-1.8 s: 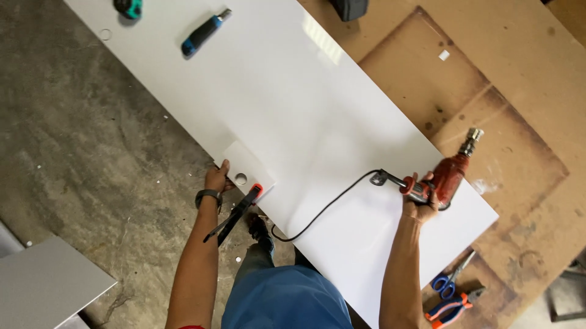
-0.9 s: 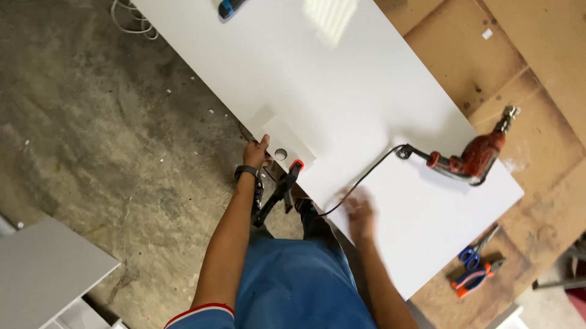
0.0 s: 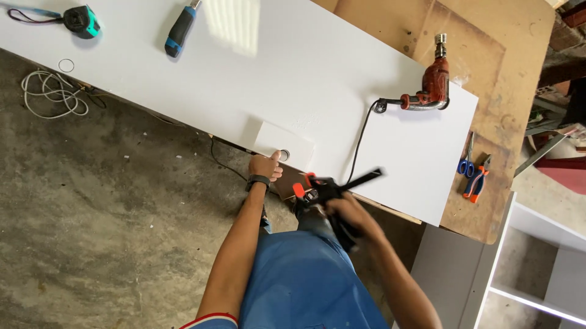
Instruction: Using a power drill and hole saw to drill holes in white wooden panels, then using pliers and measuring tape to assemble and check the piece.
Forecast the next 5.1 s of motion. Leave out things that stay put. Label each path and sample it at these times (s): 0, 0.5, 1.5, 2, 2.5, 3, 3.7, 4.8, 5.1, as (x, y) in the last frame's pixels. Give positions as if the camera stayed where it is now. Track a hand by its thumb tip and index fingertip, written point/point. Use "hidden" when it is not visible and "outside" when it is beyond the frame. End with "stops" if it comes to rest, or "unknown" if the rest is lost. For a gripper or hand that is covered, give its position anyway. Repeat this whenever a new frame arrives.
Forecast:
black and orange bar clamp: (326, 192) (358, 138) (343, 119) stops
small white template block with a hole: (285, 146) (317, 97) (317, 97) (317, 97) (317, 97) (317, 97) (318, 96) (499, 189) (502, 188)
long glossy white panel: (233, 69) (233, 69) (244, 65) (235, 66) (235, 63) (225, 56) (399, 117) stops
left hand: (277, 150)/(276, 164) (276, 146)/(272, 148) (285, 151)/(278, 152) (262, 149)/(276, 151) (249, 156)/(256, 152) (240, 136)/(224, 140) (253, 90)/(206, 90) (409, 186)/(393, 173) (403, 188)/(391, 180)
right hand: (330, 207)/(329, 206) (362, 153)/(363, 125) (434, 195)/(447, 204) (444, 201)/(442, 213) (444, 202)/(435, 211) (440, 194)/(433, 202) (432, 211)/(420, 213) (426, 215)/(441, 182) (427, 214)/(442, 184)

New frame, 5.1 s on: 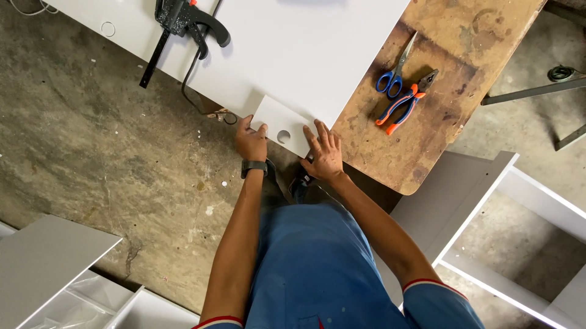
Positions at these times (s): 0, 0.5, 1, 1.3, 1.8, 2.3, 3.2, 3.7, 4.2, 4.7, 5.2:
black and orange bar clamp: (179, 16) (179, 16) (179, 16) (179, 16) (179, 16) (179, 16) (179, 16) (169, 18) outside (365, 191) (337, 172)
small white template block with a hole: (285, 126) (286, 124) (284, 121) (284, 120) (284, 120) (280, 122) (256, 118) (272, 118) (257, 107) (268, 118) (278, 127)
left hand: (266, 126)/(252, 114) (267, 124)/(256, 119) (267, 123)/(253, 118) (267, 124)/(250, 124) (266, 122)/(255, 126) (298, 142)/(297, 142) (308, 140)/(304, 137) (307, 133)/(299, 129) (291, 125)/(273, 121) (291, 128)/(284, 125) (294, 131)/(299, 135)
right hand: (302, 160)/(305, 125) (302, 160)/(301, 129) (302, 161)/(299, 133) (302, 160)/(298, 133) (301, 159)/(298, 132) (298, 160)/(299, 133) (253, 113)/(257, 74) (188, 44)/(191, 1) (186, 10)/outside (373, 217)/(355, 193) (340, 189)/(336, 176)

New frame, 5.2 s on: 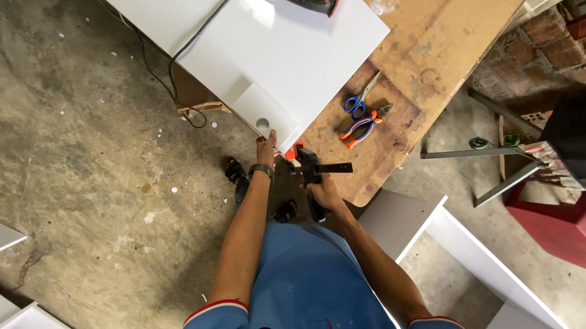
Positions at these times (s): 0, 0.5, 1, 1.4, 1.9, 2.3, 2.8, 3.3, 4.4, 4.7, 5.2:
black and orange bar clamp: (310, 168) (308, 163) (278, 169) (245, 139) (227, 124) (232, 125) (234, 125) (232, 129) (233, 137) (235, 137) (205, 120)
small white template block with a hole: (266, 113) (265, 116) (274, 120) (263, 115) (263, 114) (267, 117) (267, 118) (270, 120) (267, 124) (267, 125) (224, 107)
left hand: (273, 130)/(277, 137) (274, 133)/(265, 140) (250, 112)/(237, 118) (238, 109)/(238, 118) (242, 110)/(237, 118) (242, 109)/(245, 113) (241, 109)/(244, 117) (243, 114)/(246, 120) (241, 115)/(244, 123) (239, 117)/(238, 129) (156, 118)/(151, 113)
right hand: (309, 187)/(307, 175) (307, 184)/(308, 160) (274, 188)/(279, 166) (233, 159)/(259, 136) (215, 131)/(234, 122) (223, 139)/(219, 144) (224, 143)/(223, 145) (221, 136)/(231, 132) (210, 159)/(219, 164) (212, 158)/(220, 159) (133, 176)/(135, 161)

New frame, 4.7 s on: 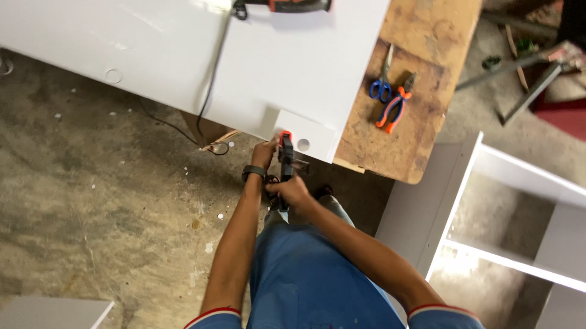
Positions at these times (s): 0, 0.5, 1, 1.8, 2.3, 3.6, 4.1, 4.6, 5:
red corded power drill: (307, 5) (307, 5) (307, 5) (307, 5) (307, 5) outside outside (279, 9) (355, 131)
black and orange bar clamp: (287, 160) (214, 136) stops
small white template block with a hole: (305, 134) (238, 111) stops
left hand: (276, 135)/(276, 147) (231, 175)/(222, 171) (154, 177)/(152, 175) (2, 140)/(5, 134) outside unknown
right hand: (270, 186)/(275, 184) (232, 240)/(218, 219) (136, 257)/(128, 259) (116, 130)/(120, 122) (100, 23)/(120, 24) outside outside unknown

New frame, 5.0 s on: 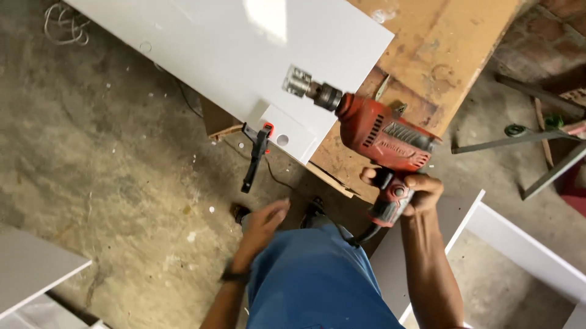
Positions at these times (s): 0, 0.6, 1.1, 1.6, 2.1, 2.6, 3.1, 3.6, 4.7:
red corded power drill: (380, 137) (350, 130) (306, 128) (288, 125) (274, 110) (289, 103) (286, 105) stops
left hand: (280, 209)/(282, 200) (309, 151)/(288, 148) (305, 143)/(295, 145) (309, 142)/(303, 141) (299, 132)/(289, 134) (299, 130)/(283, 132) (296, 129)/(280, 132) stops
right hand: (409, 180)/(384, 145) (357, 151)/(349, 115) (331, 141)/(310, 111) (318, 138)/(298, 112) (296, 126)/(281, 101) (304, 121)/(283, 100) (303, 119)/(279, 106) (298, 117)/(276, 103) (298, 116)/(275, 104)

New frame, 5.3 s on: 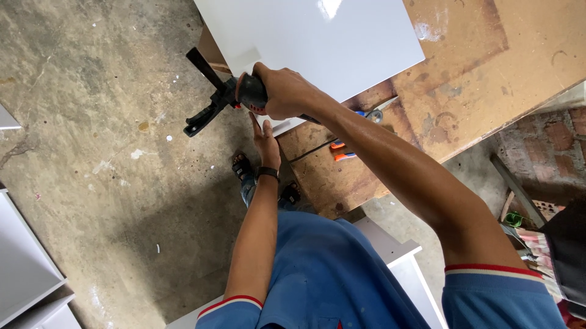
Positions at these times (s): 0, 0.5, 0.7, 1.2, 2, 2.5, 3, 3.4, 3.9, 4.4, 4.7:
red corded power drill: (252, 93) (248, 91) (249, 90) (306, 87) (462, 151) (460, 136) (449, 128) (452, 130) (405, 165) stops
black and orange bar clamp: (223, 96) (223, 96) (223, 96) (223, 96) (223, 96) (223, 96) (223, 96) (223, 96) (223, 96) (211, 133) (207, 130)
left hand: (267, 118)/(250, 111) (267, 119)/(251, 111) (268, 120)/(251, 112) (269, 121)/(252, 111) (276, 129)/(260, 120) (273, 126)/(262, 119) (272, 122)/(259, 116) (245, 144)/(245, 141) (242, 116)/(247, 117) (244, 119)/(248, 130) (240, 118)/(246, 125)
right hand: (274, 110)/(255, 84) (267, 110)/(254, 84) (269, 111)/(254, 85) (314, 110)/(307, 65) (445, 162)/(449, 142) (441, 140)/(444, 124) (435, 128)/(433, 119) (429, 143)/(425, 133) (245, 164)/(257, 145) (210, 133)/(209, 135) (206, 137)/(207, 135)

